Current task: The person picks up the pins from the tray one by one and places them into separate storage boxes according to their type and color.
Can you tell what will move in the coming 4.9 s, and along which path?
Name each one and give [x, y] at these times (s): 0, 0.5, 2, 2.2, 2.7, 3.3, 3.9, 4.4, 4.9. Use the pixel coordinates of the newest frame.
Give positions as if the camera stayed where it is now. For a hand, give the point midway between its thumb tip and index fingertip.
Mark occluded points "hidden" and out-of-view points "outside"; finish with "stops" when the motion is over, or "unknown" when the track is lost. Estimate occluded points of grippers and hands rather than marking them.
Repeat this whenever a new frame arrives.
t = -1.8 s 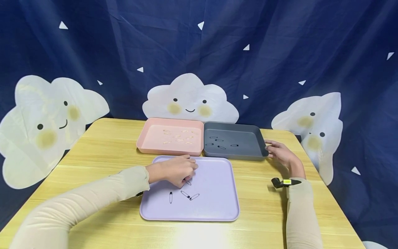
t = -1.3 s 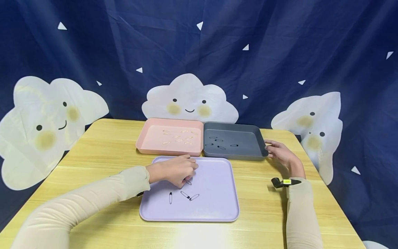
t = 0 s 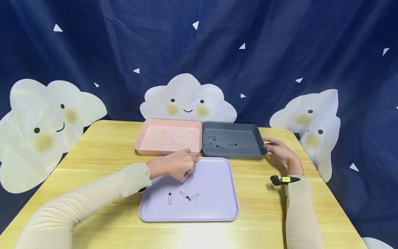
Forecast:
black safety pin: [189, 174] [192, 168] [219, 140] [221, 140] hidden hidden hidden hidden hidden
left hand: [185, 176] [189, 169] [217, 140] [219, 139] [221, 137] [220, 140] stops

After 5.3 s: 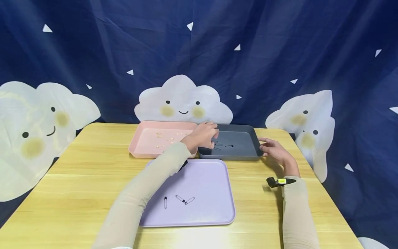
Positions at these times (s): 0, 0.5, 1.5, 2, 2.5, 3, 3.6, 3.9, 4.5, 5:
left hand: [213, 142] [207, 144] [194, 172] [193, 184] [189, 199] [186, 201] [185, 197] stops

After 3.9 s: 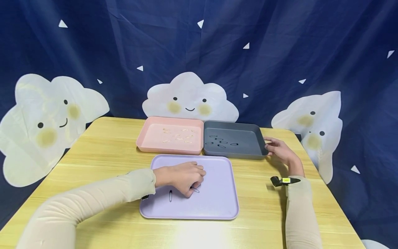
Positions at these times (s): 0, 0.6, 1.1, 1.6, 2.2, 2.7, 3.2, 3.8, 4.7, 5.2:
black safety pin: [195, 190] [196, 190] [197, 190] [198, 186] [201, 181] [206, 170] [210, 158] [214, 145] hidden hidden
left hand: [190, 191] [191, 191] [191, 191] [193, 187] [197, 182] [203, 171] [207, 159] [212, 146] [212, 142] [211, 143]

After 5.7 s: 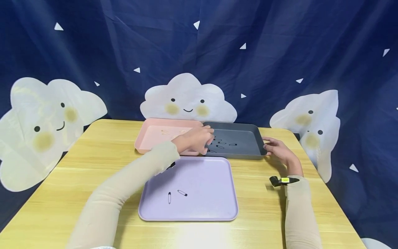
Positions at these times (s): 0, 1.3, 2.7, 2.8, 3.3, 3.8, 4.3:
black safety pin: [183, 193] [183, 193] [191, 186] [194, 182] [205, 163] [220, 141] [231, 132]
left hand: [205, 148] [183, 191] [187, 187] [189, 184] [202, 164] [217, 141] [228, 132]

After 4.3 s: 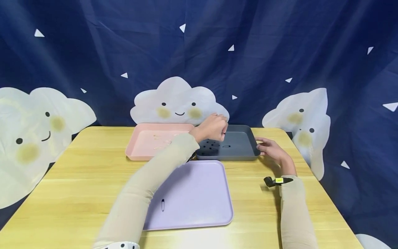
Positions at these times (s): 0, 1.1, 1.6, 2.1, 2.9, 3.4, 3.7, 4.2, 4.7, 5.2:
black safety pin: [163, 205] [163, 205] [163, 205] [163, 205] [163, 205] [163, 205] [163, 205] [164, 205] [168, 202] [171, 198]
left hand: [220, 134] [228, 134] [222, 137] [205, 145] [175, 184] [162, 196] [159, 200] [160, 202] [160, 202] [162, 200]

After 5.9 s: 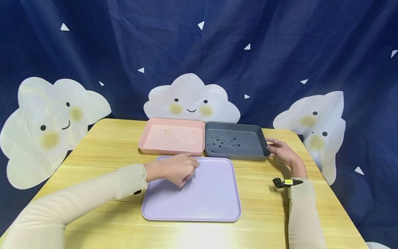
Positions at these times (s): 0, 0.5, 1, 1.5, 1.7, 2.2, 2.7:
black safety pin: [187, 181] [201, 158] [222, 144] [235, 141] [237, 142] hidden hidden
left hand: [183, 181] [198, 158] [218, 144] [231, 141] [233, 142] [235, 144] [232, 143]

